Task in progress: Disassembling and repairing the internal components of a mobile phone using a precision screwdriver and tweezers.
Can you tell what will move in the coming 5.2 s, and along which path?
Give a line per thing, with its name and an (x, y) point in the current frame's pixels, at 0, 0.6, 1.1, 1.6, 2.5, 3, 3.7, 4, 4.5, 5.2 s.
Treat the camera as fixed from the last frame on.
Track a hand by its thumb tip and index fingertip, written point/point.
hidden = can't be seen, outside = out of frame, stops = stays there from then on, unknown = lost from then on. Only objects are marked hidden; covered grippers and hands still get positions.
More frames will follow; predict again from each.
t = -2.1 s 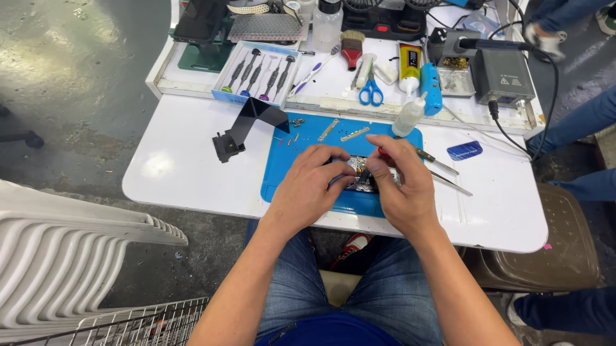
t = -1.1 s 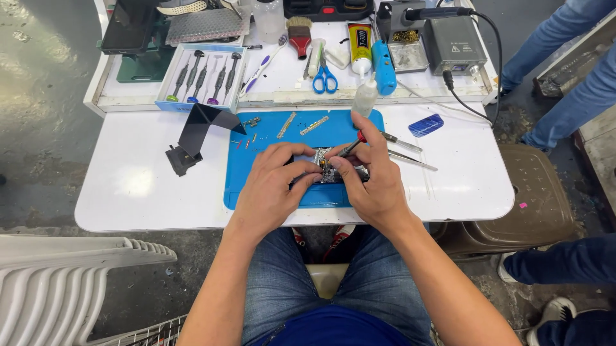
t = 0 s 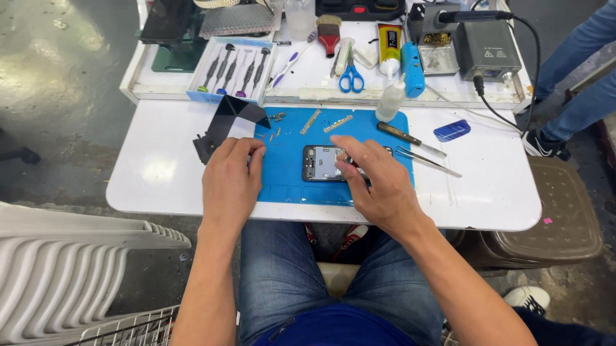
red-capped precision screwdriver: (348, 161) (358, 160) (356, 156) (369, 154) (363, 159) (373, 158) (372, 157) (374, 155) (373, 154) (387, 150)
left hand: (259, 149)/(261, 149) (263, 151)/(269, 147) (331, 170)/(339, 167) (338, 176)/(341, 172) (334, 172)/(337, 169) (303, 162)/(307, 158) (250, 152)/(264, 138) (260, 152)/(268, 138) (272, 153)/(283, 137) (347, 175)/(351, 169)
right hand: (338, 164)/(331, 139) (356, 157)/(342, 137) (351, 160)/(347, 131) (361, 162)/(376, 121) (352, 166)/(361, 130) (361, 162)/(362, 133) (374, 154)/(366, 131) (372, 156)/(369, 127) (375, 154)/(363, 125) (375, 157)/(399, 115)

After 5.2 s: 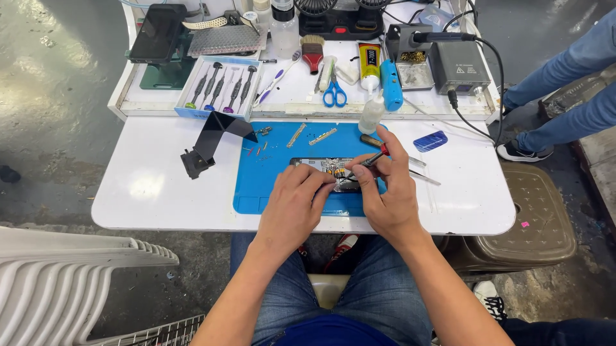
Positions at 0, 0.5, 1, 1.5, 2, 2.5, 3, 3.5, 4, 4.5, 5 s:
red-capped precision screwdriver: (369, 161) (353, 171) (354, 165) (355, 167) (357, 165) (358, 165) (373, 158) (371, 158) (368, 157) (378, 159) (364, 160)
left hand: (332, 186)/(335, 181) (329, 186)/(331, 183) (295, 173)/(295, 170) (248, 164)/(260, 157) (331, 185)/(339, 178) (332, 186)/(336, 179) (331, 188)/(331, 187) (252, 167)/(253, 166) (302, 181)/(308, 174) (323, 195)/(319, 148) (318, 173)/(324, 154)
right hand: (357, 168)/(377, 128) (338, 177)/(344, 145) (349, 170)/(348, 145) (355, 168)/(342, 146) (352, 167)/(348, 140) (352, 172)/(363, 134) (359, 164)/(387, 121) (357, 166)/(382, 122) (356, 166)/(379, 123) (367, 164)/(401, 118) (353, 155)/(350, 157)

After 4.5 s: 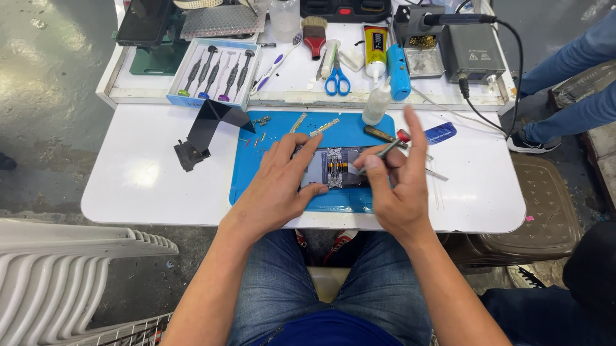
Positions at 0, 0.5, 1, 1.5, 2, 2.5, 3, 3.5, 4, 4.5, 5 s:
red-capped precision screwdriver: (383, 152) (369, 153) (372, 150) (373, 156) (367, 166) (362, 232) (368, 230) (399, 171) (393, 148) (387, 150) (377, 179)
left hand: (323, 189)/(320, 139) (319, 166)/(326, 145) (315, 159)/(325, 153) (325, 162)/(327, 149) (328, 163)/(327, 150) (317, 180)/(318, 194) (319, 182)/(322, 194) (334, 166)/(340, 147) (332, 171)/(337, 151) (332, 172)/(334, 153) (332, 163)/(337, 144)
right hand: (371, 157)/(410, 108) (356, 147)/(353, 149) (356, 143)/(351, 152) (355, 154)/(356, 154) (359, 160)/(356, 150) (365, 201)/(354, 205) (371, 201)/(358, 200) (374, 168)/(365, 151) (363, 156)/(355, 143) (360, 157)/(355, 145) (358, 166)/(355, 157)

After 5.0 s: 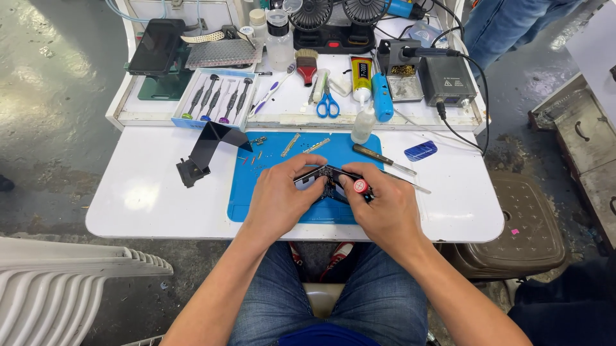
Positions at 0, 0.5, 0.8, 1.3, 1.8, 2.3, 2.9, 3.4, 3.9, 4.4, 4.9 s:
red-capped precision screwdriver: (365, 191) (381, 166) (388, 165) (386, 153) (352, 147) (347, 151) (338, 154) (341, 153) (338, 156) (339, 154) (345, 153)
left hand: (324, 177)/(328, 160) (323, 184)/(331, 167) (331, 196)/(336, 171) (324, 210)/(320, 170) (324, 208)/(319, 178) (324, 207)/(320, 179) (324, 208)/(320, 180) (326, 207)/(321, 181) (326, 208)/(321, 179) (325, 207)/(320, 179) (309, 173)/(307, 168)
right hand: (347, 180)/(344, 172) (350, 174)/(345, 166) (352, 177)/(350, 169) (395, 131)/(369, 150) (341, 155)/(362, 117) (336, 161)/(348, 124) (325, 162)/(325, 134) (337, 149)/(332, 126) (343, 149)/(326, 134) (339, 154)/(329, 132) (336, 158)/(332, 129)

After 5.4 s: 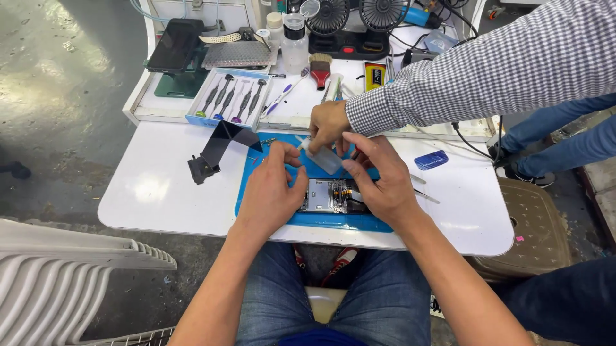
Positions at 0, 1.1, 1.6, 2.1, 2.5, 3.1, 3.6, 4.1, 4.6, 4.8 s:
red-capped precision screwdriver: (359, 158) (352, 158) (350, 160) (352, 157) (352, 158) (351, 158) (342, 161) stops
left hand: (299, 173)/(296, 158) (322, 181)/(321, 181) (259, 169)/(260, 170) (265, 170)/(267, 167) (299, 180)/(302, 174) (335, 210)/(325, 182) stops
right hand: (349, 160)/(349, 132) (345, 163)/(354, 126) (345, 166)/(345, 133) (347, 164)/(357, 127) (344, 165)/(350, 129) (346, 163)/(352, 127) (338, 162)/(332, 136) (347, 155)/(334, 139) (343, 161)/(338, 135) (344, 160)/(339, 135)

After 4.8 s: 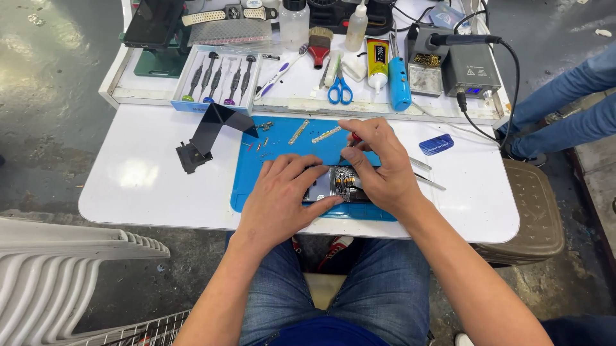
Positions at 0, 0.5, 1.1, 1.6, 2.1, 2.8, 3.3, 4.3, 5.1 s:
red-capped precision screwdriver: (349, 147) (356, 144) (358, 144) (367, 139) (359, 146) (356, 147) (364, 144) (359, 143) (371, 139)
left hand: (339, 201)/(327, 172) (335, 191)/(328, 171) (328, 180)/(329, 174) (325, 181)/(330, 178) (325, 182)/(329, 179) (327, 183)/(329, 178) (329, 183)/(331, 178) (327, 178)/(334, 171) (259, 155)/(267, 151)
right hand: (348, 147)/(344, 119) (350, 149)/(364, 106) (349, 152)/(369, 105) (357, 142)/(370, 105) (352, 149)/(351, 122) (357, 142)/(352, 119) (360, 144)/(353, 120) (346, 153)/(361, 109) (360, 145)/(377, 104)

